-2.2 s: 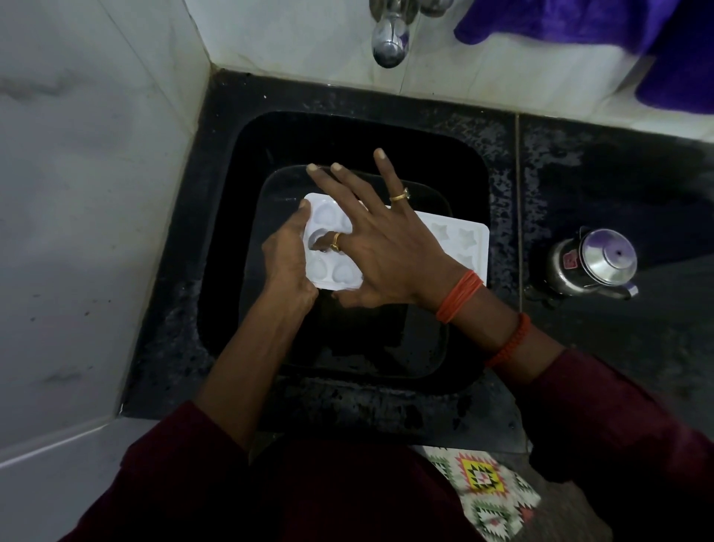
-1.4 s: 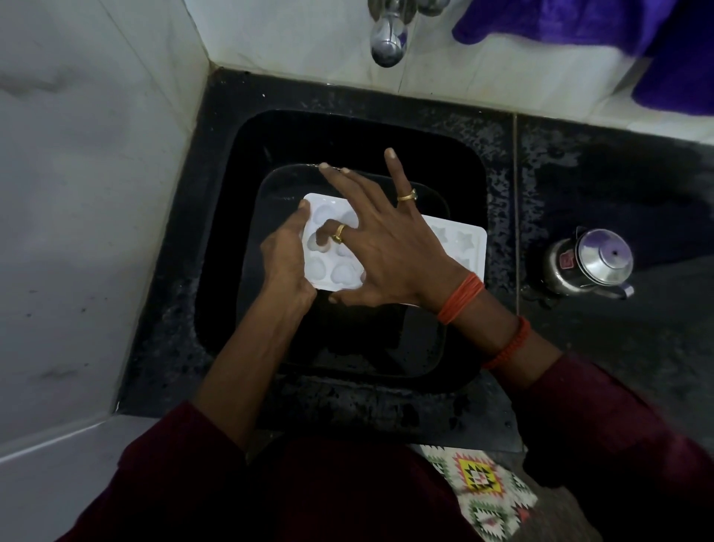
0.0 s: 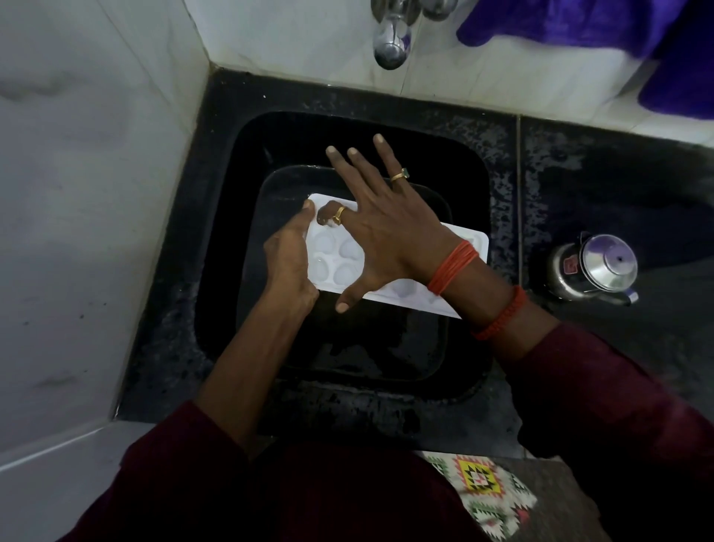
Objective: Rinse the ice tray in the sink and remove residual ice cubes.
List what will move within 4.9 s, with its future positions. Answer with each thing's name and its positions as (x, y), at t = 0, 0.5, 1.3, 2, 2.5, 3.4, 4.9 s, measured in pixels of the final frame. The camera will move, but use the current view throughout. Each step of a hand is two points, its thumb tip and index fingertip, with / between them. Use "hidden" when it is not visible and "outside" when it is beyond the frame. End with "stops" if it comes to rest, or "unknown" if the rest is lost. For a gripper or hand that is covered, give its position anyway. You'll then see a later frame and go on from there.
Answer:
white ice tray: (397, 259) (394, 263) (394, 262) (396, 264) (392, 259) (394, 259) (368, 241)
left hand: (317, 199)/(334, 215) (319, 203)/(326, 220) (314, 205)/(328, 221) (316, 213)/(320, 220) (312, 214)/(332, 224) (304, 222)/(327, 231) (303, 218)/(318, 240)
right hand: (331, 307)/(328, 202) (329, 306)/(341, 205) (327, 305)/(336, 209) (328, 309)/(337, 213) (327, 297)/(328, 213) (325, 259)/(323, 211) (432, 243)/(413, 262)

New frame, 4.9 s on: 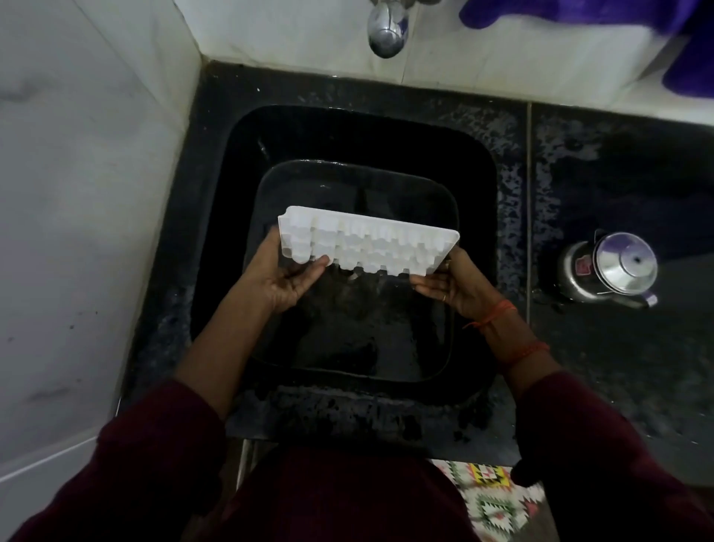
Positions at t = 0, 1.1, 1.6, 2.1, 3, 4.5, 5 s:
white ice tray: (367, 240) (369, 224) (373, 207) (384, 195) (437, 156) (369, 179) (335, 161)
left hand: (299, 219)/(316, 240) (288, 188)/(313, 200) (287, 167)/(305, 178) (301, 158)/(318, 169) (341, 133)/(357, 144) (297, 157)/(319, 170) (263, 161)/(289, 160)
right hand: (435, 242)/(415, 262) (410, 19)/(388, 50) (396, 22)/(388, 45) (392, 21)/(394, 46) (458, 116)/(458, 99) (418, 190)/(411, 164) (401, 167)/(368, 137)

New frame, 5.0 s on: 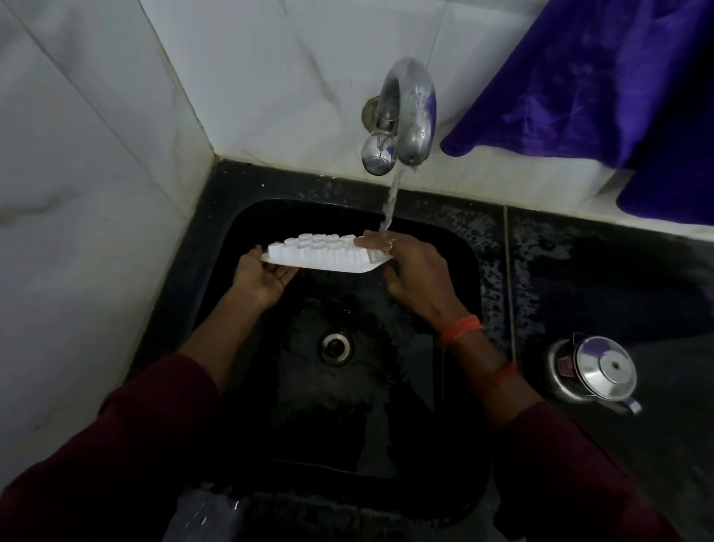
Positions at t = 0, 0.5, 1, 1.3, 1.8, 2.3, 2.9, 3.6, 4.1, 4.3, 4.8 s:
white ice tray: (328, 254) (358, 255) (380, 262) (379, 278) (386, 289) (362, 280) (363, 282) (354, 284) (353, 282) (353, 281) (338, 310)
left hand: (261, 247)/(285, 247) (311, 252)/(332, 253) (303, 237)/(327, 243) (297, 246)/(332, 251) (307, 254)/(351, 255) (280, 246)/(314, 242) (300, 252)/(321, 257) (284, 258)/(310, 259) (288, 262)/(311, 263) (287, 261)/(309, 262) (275, 286)/(295, 291)
right hand: (389, 267)/(359, 239) (405, 260)/(377, 237) (388, 293)/(405, 255) (350, 271)/(359, 239) (344, 258)/(353, 224) (407, 282)/(414, 270) (393, 327)/(394, 295) (374, 157)/(376, 164) (386, 151)/(371, 163) (388, 168)/(370, 186) (413, 312)/(420, 301)

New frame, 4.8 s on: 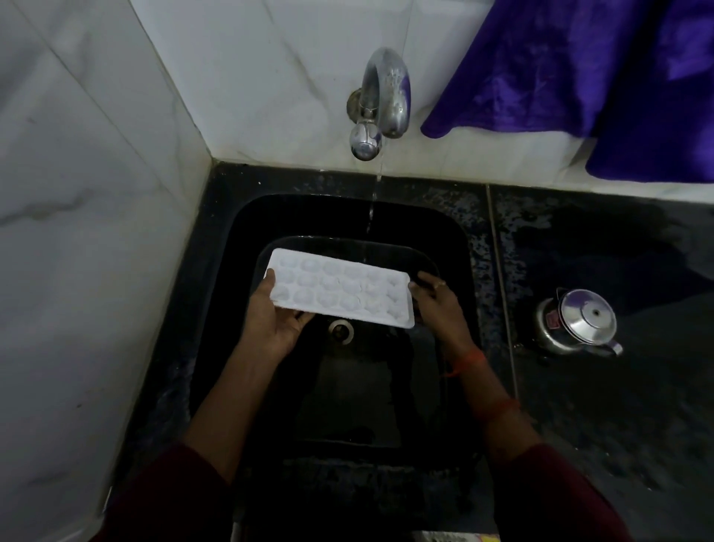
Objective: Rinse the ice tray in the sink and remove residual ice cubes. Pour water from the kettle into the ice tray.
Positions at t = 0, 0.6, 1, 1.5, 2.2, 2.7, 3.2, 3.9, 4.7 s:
white ice tray: (340, 288) (350, 336) (361, 345) (411, 390) (597, 435) (607, 426) (607, 426) (612, 428) (592, 373)
small steel kettle: (576, 323) (576, 323) (576, 323) (576, 323) (576, 323) (576, 323) (576, 324) (607, 324) outside
left hand: (280, 270)/(299, 274) (289, 292)/(291, 333) (291, 299)/(292, 347) (334, 350)/(338, 387) (523, 430)/(515, 421) (514, 414)/(502, 406) (510, 406)/(498, 401) (525, 404)/(527, 407) (509, 353)/(502, 354)
right hand: (410, 285)/(415, 276) (415, 329)/(407, 346) (447, 340)/(433, 358) (495, 384)/(479, 390) (684, 435)/(690, 417) (692, 408)/(685, 392) (629, 343)/(611, 363) (663, 348)/(645, 365) outside

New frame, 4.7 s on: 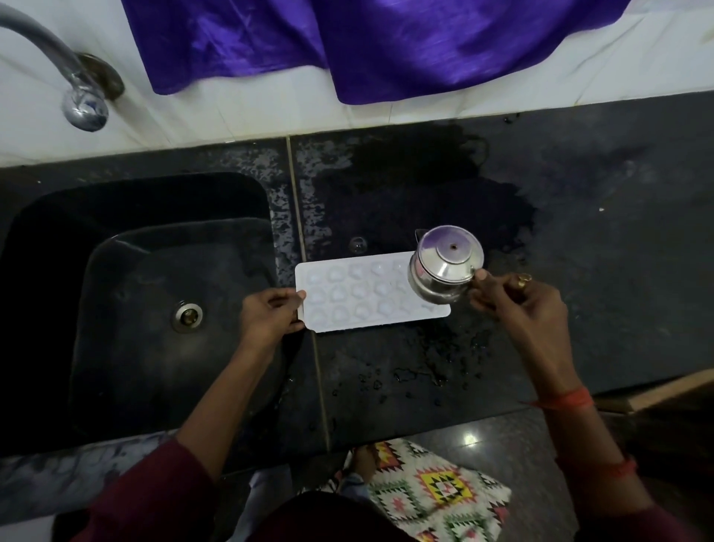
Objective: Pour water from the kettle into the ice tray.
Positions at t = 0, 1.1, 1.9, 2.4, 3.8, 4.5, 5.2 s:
small steel kettle: (445, 265) (466, 288) (464, 286) (464, 281) (473, 293) (475, 298) (476, 303)
left hand: (300, 292)/(297, 295) (296, 308)/(293, 307) stops
right hand: (480, 271)/(475, 292) (491, 275)/(497, 300) (485, 268)/(495, 296) (478, 260)/(495, 283) (486, 274)/(500, 296) (488, 280)/(508, 306) (489, 286)/(509, 311)

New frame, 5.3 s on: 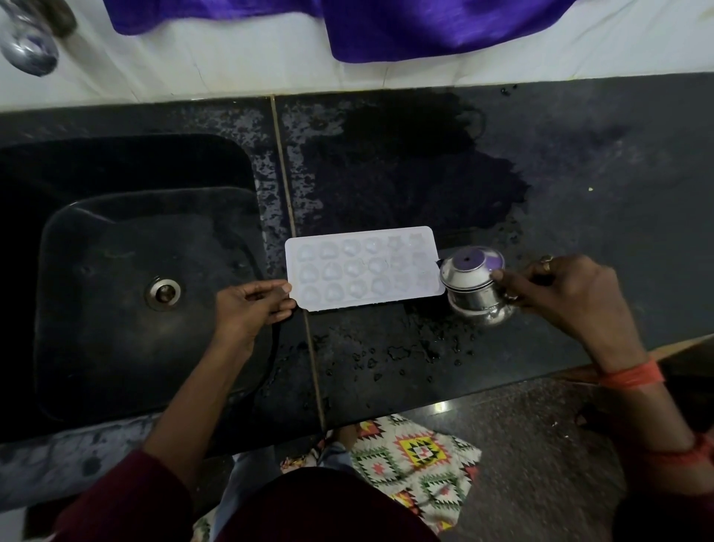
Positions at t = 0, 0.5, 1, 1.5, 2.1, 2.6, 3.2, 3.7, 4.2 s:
small steel kettle: (476, 285) (477, 298) (477, 300) (474, 296) (458, 293) (458, 293) (454, 284) (441, 266) (443, 267)
right hand: (494, 270)/(513, 296) (493, 280)/(513, 307) (492, 281)/(513, 309) (490, 280)/(507, 306) (471, 281)/(488, 298) (471, 281)/(487, 295) (471, 274)/(483, 290) (453, 250)/(471, 265) (451, 250)/(472, 264)

